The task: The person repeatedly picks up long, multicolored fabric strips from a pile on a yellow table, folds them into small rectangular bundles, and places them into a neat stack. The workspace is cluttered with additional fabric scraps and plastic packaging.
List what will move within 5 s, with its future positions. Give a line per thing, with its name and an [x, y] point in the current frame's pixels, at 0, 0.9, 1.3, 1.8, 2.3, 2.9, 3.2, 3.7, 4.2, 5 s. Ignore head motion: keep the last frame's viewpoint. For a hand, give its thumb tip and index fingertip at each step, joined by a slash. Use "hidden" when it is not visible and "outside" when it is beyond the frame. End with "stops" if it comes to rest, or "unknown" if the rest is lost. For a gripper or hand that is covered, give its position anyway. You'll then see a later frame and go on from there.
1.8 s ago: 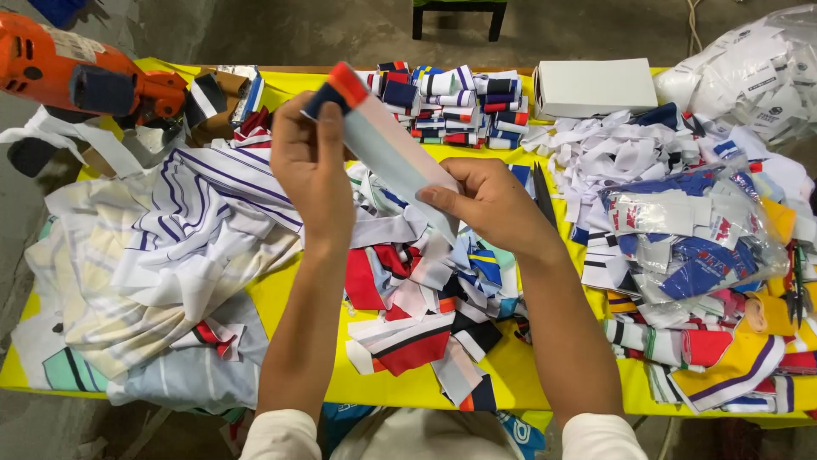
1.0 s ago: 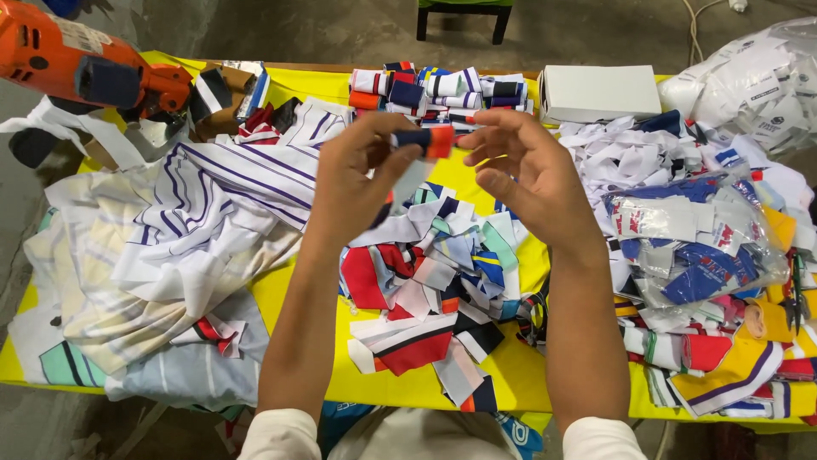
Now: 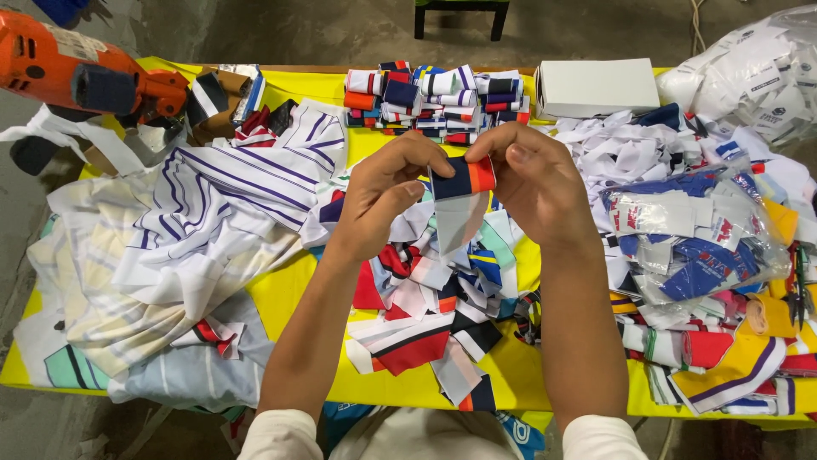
navy and orange fabric strip: [461, 185] [463, 157] [453, 173] [501, 150] [556, 115] [451, 161] [453, 158] [467, 157] [467, 175] [462, 154]
left hand: [420, 183]/[447, 168] [444, 170]/[447, 138] [444, 172]/[448, 148] [481, 199]/[484, 178] [456, 165]/[451, 134] [429, 150]/[430, 143] [451, 160]/[445, 141] [452, 171]/[453, 141] [443, 166]/[460, 136] [441, 164]/[448, 139]
right hand: [512, 158]/[473, 153] [476, 159]/[472, 134] [486, 180]/[462, 149] [534, 113]/[531, 106] [563, 108]/[571, 101] [452, 171]/[447, 155] [464, 164]/[454, 150] [480, 164]/[467, 136] [479, 172]/[475, 147] [473, 157]/[465, 136]

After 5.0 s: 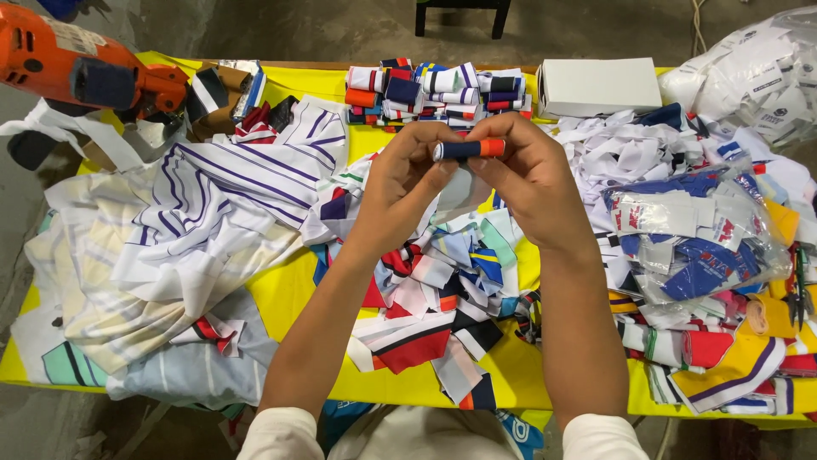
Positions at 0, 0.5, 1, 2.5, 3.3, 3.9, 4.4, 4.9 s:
left hand: [446, 163]/[454, 139] [431, 150]/[450, 113] [444, 158]/[453, 134] [450, 170]/[452, 141] [460, 180]/[460, 135] [444, 156]/[447, 128] [450, 179]/[458, 138] [454, 165]/[454, 138]
right hand: [478, 157]/[471, 135] [475, 167]/[473, 141] [471, 155]/[476, 128] [476, 155]/[459, 136] [480, 151]/[484, 124] [464, 163]/[459, 140] [493, 153]/[469, 131] [476, 154]/[471, 127]

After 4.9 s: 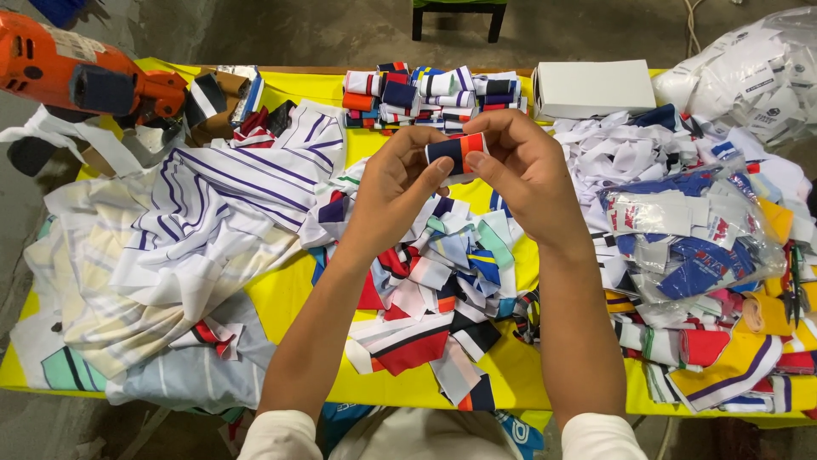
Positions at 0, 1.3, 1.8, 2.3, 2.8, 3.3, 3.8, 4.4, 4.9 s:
navy and orange fabric strip: [456, 155] [447, 161] [444, 154] [444, 156] [462, 146] [506, 90] [452, 39] [394, 65] [382, 60]
left hand: [449, 167]/[449, 140] [443, 162]/[448, 145] [440, 158]/[444, 138] [442, 159]/[444, 140] [442, 148]/[445, 151] [418, 167]/[409, 181] [414, 166]/[408, 180] [416, 163]/[408, 176] [415, 161]/[410, 173]
right hand: [471, 156]/[466, 129] [460, 163]/[450, 153] [453, 164]/[446, 155] [456, 153]/[447, 150] [479, 143]/[472, 138] [522, 85]/[533, 81] [466, 34]/[477, 32] [405, 68]/[411, 63] [402, 75]/[394, 77]

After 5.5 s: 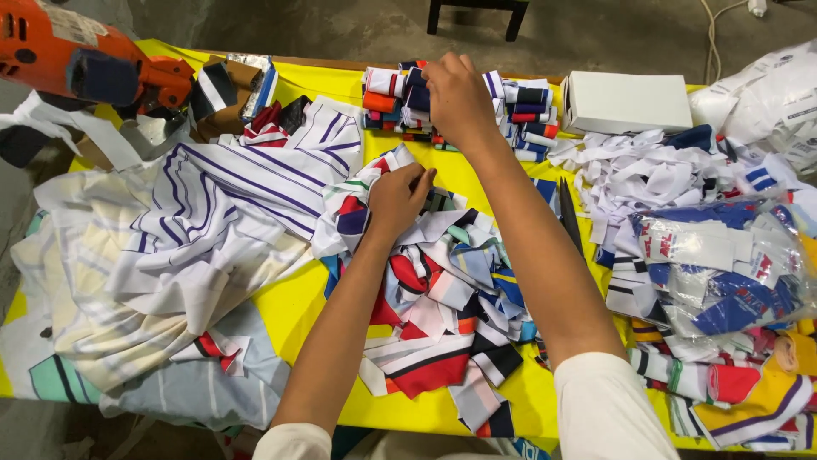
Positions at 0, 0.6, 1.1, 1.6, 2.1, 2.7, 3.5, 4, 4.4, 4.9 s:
navy and orange fabric strip: [423, 77] [438, 92] stops
red, black and white fabric strip: hidden hidden [473, 209] [524, 199] [586, 198] [520, 208] [490, 198] [584, 184] [543, 200] [524, 221]
blue fabric strip with yellow stripe: [507, 284] [507, 284] [507, 284] [507, 284] [507, 284] [507, 284] [507, 284] [488, 265] [470, 246] [421, 200]
bunch of mixed fabric scraps: [411, 227] [393, 227] [476, 194] [450, 226] [484, 303] stops
left hand: [433, 167]/[428, 182] [368, 117]/[386, 131] [436, 191]/[454, 148] [411, 158]/[428, 189] [450, 189]/[456, 154] [483, 222]/[516, 209] [440, 186]/[467, 144] [475, 308]/[481, 262] [480, 219]/[469, 240] [384, 143]/[408, 169]
right hand: [434, 83]/[425, 77] [428, 259]/[403, 230] [543, 162]/[530, 139] [576, 159]/[556, 169] [652, 154]/[667, 128] [590, 159]/[547, 176] [503, 191]/[501, 187] [589, 150]/[601, 140] [545, 192]/[541, 181] [485, 240]/[474, 244]

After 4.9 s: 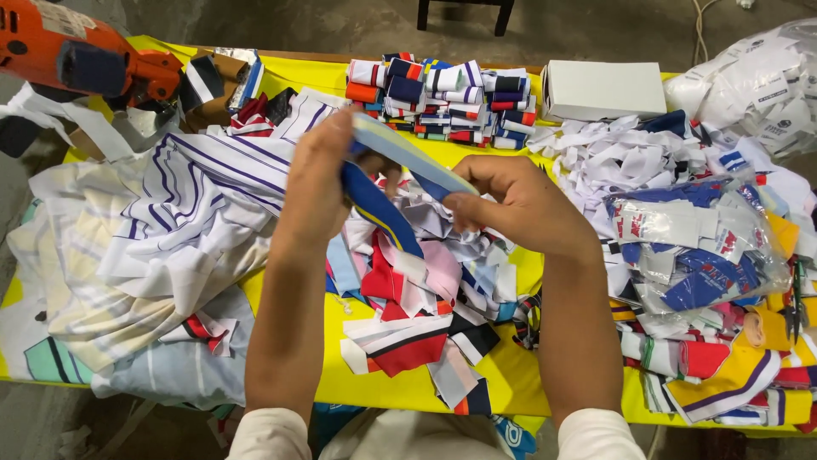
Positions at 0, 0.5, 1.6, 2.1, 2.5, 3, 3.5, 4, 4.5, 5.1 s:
red, black and white fabric strip: [491, 191] [474, 211] [488, 164] [529, 146] [508, 162] [515, 152] [537, 159] [525, 149] [540, 145] [452, 216]
blue fabric strip with yellow stripe: [383, 160] [299, 129] [351, 203] [402, 203] stops
pale blue fabric strip: hidden hidden hidden [374, 146] [380, 146] [448, 183] [430, 213] [409, 248] stops
left hand: [345, 105]/[372, 133] [150, 86]/[170, 89] [456, 206]/[461, 175] [374, 118]/[388, 123] [389, 134]/[381, 85] [450, 226]/[443, 152] [478, 218]/[448, 216] [362, 172]/[371, 125] [303, 149]/[297, 99] [406, 183]/[427, 144]
right hand: [449, 203]/[440, 207] [561, 166]/[551, 154] [483, 179]/[481, 150] [547, 146]/[533, 122] [541, 144]/[516, 124] [502, 163]/[514, 97] [595, 98]/[631, 61] [729, 94]/[739, 93] [782, 107]/outside [518, 174]/[515, 152]

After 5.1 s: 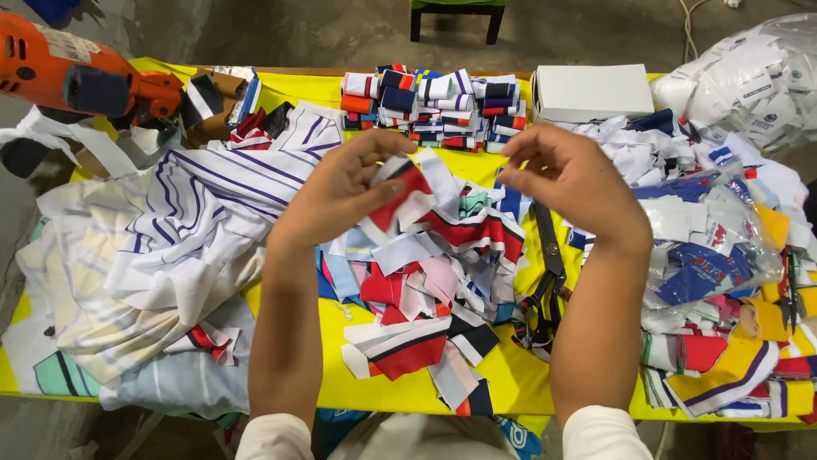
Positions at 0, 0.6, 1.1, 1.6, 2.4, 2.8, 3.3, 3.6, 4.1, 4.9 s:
red, black and white fabric strip: [440, 217] [467, 210] [458, 198] [459, 197] [452, 195] [448, 209] [447, 204] [448, 201] [448, 184] [447, 170]
left hand: [396, 187]/[415, 150] [456, 214]/[454, 146] [448, 190]/[453, 177] [450, 186]/[450, 170] [442, 185]/[443, 168] [446, 193]/[453, 172] [440, 195]/[448, 179] [439, 191]/[452, 180] [435, 169]/[445, 158] [433, 171]/[433, 150]
right hand: [505, 176]/[501, 154] [468, 201]/[456, 180] [477, 177]/[458, 176] [468, 175]/[464, 189] [481, 171]/[462, 176] [463, 192]/[451, 194] [459, 194]/[445, 191] [466, 185]/[451, 188] [458, 179]/[448, 169] [458, 178]/[447, 161]

